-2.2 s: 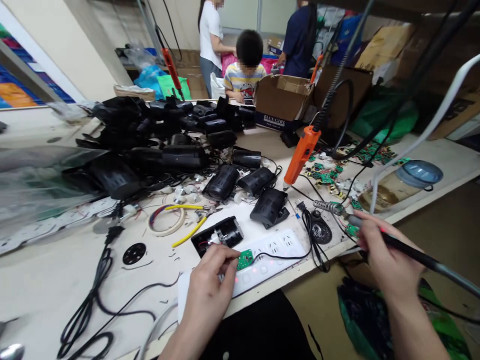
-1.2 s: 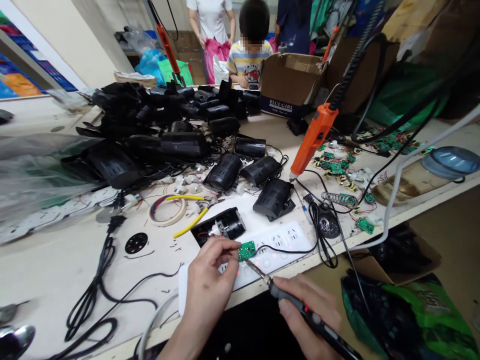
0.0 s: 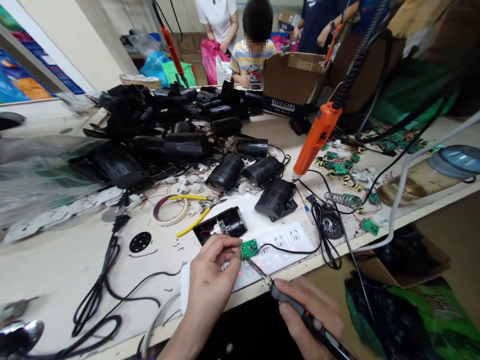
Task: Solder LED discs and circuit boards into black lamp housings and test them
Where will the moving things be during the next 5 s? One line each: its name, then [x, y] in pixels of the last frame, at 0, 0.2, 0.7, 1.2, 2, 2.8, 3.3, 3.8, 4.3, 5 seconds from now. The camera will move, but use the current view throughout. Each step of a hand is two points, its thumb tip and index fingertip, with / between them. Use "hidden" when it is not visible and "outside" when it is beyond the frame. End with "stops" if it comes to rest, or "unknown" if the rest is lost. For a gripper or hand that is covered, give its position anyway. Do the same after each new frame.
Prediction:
soldering iron: [300, 310] [303, 309] [302, 311] [300, 310] [298, 307] outside [396, 224] [381, 217] stops
small green circuit board: [249, 249] [249, 249] [250, 251] [252, 250] [251, 249] [254, 249] [248, 248] [243, 240] [227, 242] [185, 271]
bundled black power cord: [325, 242] [325, 242] [325, 242] [325, 242] [325, 242] [325, 242] [325, 242] [321, 239] [320, 261] [286, 275]
left hand: [237, 253]/[244, 246] [237, 253]/[243, 247] [237, 253]/[242, 247] [237, 253]/[242, 248] [237, 252]/[242, 247] [238, 252]/[239, 246] [235, 249]/[238, 245] [232, 241]/[233, 236] [224, 237]/[231, 234] [179, 273]/[183, 266]
right hand: [287, 308]/[276, 287] [291, 307]/[281, 285] [290, 308]/[279, 287] [286, 305]/[275, 287] [284, 305]/[276, 283] [441, 238]/[430, 230] [352, 209]/[362, 203] [328, 216]/[314, 206] [316, 214]/[310, 213] [294, 225]/[282, 225]

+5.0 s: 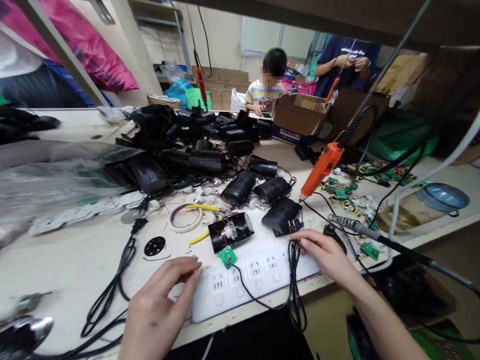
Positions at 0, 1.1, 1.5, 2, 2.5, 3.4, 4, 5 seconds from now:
small green circuit board: [228, 257] [228, 257] [228, 257] [228, 257] [228, 257] [228, 257] [228, 257] [203, 226]
bundled black power cord: [295, 285] [285, 269] [272, 309] [273, 317] [275, 322] [275, 230] [127, 319] [111, 295]
left hand: [200, 274]/[200, 269] [198, 299]/[192, 274] [209, 310]/[205, 264] [209, 310]/[204, 262] [212, 311]/[208, 265] [207, 261]/[205, 258] [116, 249]/[143, 249] [191, 232]/[192, 226]
right hand: [301, 240]/[289, 239] [257, 263]/[250, 264] [261, 268]/[243, 277] [265, 270]/[244, 278] [264, 268]/[252, 274] [272, 242]/[278, 252] [185, 328]/[203, 330] [222, 272]/[215, 278]

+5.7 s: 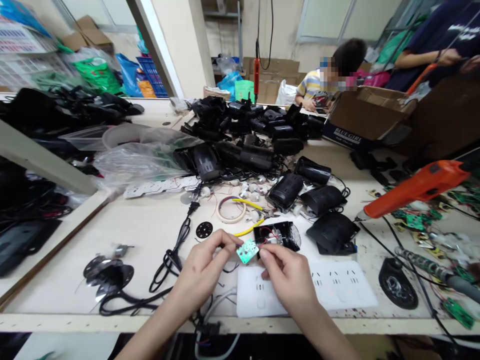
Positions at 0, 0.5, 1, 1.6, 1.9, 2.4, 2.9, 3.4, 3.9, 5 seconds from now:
small green circuit board: [247, 251] [255, 258] [257, 262] [258, 264] [258, 264] [258, 264] [258, 263] [262, 264] [269, 266] [280, 268]
left hand: [234, 242]/[235, 254] [242, 251]/[241, 262] [246, 256]/[244, 267] [244, 255]/[244, 266] [245, 256]/[245, 264] [244, 253]/[244, 262] [245, 254]/[244, 263] [249, 257]/[245, 267] [257, 266]/[257, 255] [267, 271]/[268, 253]
right hand: [263, 250]/[256, 251] [268, 254]/[260, 258] [274, 258]/[264, 262] [274, 260]/[264, 263] [275, 260]/[264, 264] [274, 260]/[264, 263] [275, 261]/[264, 264] [277, 260]/[266, 263] [284, 258]/[273, 259] [291, 258]/[279, 259]

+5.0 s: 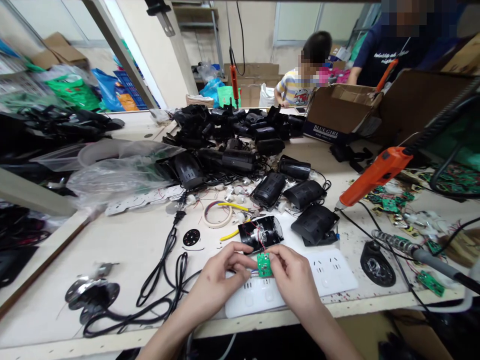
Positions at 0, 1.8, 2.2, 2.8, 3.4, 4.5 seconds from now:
soldering iron: [433, 262] outside [455, 342] [338, 328] [332, 324] [337, 326]
small green circuit board: [265, 265] [280, 265] stops
left hand: [250, 270]/[251, 252] [277, 257]/[271, 258] [276, 258]/[270, 257] stops
right hand: [274, 254]/[264, 256] [445, 261]/[431, 249] [478, 357]/[418, 308] [317, 314]/[316, 311] [312, 312]/[311, 308] [316, 314]/[317, 311]

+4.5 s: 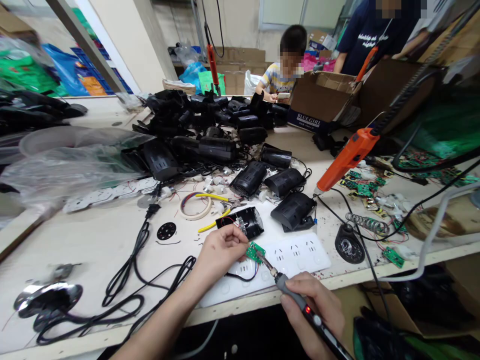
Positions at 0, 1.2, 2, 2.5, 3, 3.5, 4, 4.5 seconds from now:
soldering iron: [304, 305] [299, 303] [303, 303] [303, 304] [302, 303] [307, 302] [284, 284] [271, 278]
left hand: [251, 247]/[245, 244] [253, 246]/[246, 243] [255, 245]/[247, 242] stops
right hand: [288, 296]/[288, 293] [284, 297]/[284, 294] [287, 296]/[288, 293] [287, 297]/[288, 292] [287, 296]/[287, 291] [291, 294]/[291, 290] [275, 265]/[266, 253] [266, 256]/[255, 242]

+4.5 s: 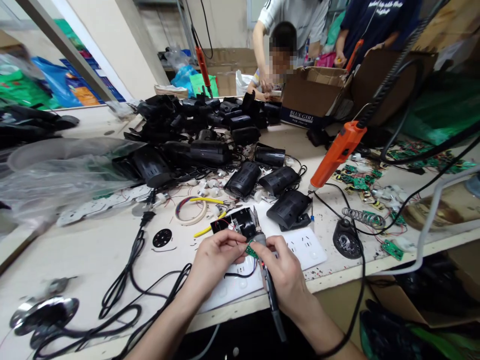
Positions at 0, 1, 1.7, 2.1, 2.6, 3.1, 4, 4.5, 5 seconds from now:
soldering iron: [268, 280] [299, 310] [290, 308] [291, 307] [307, 304] [306, 304] [353, 303] outside [428, 266]
left hand: [252, 246]/[246, 242] [251, 243]/[245, 238] [250, 244]/[245, 239] [251, 243]/[245, 239] [250, 243]/[244, 239] [250, 245]/[244, 241] [250, 246]/[244, 243] [248, 245]/[245, 242] [187, 302]/[185, 290]
right hand: [262, 257]/[250, 243] [289, 306]/[277, 293] [279, 302]/[268, 291] [279, 300]/[268, 290] [295, 298]/[284, 285] [293, 298]/[283, 285] [340, 292]/[328, 279] [462, 245]/[437, 243] [383, 237]/[402, 230]

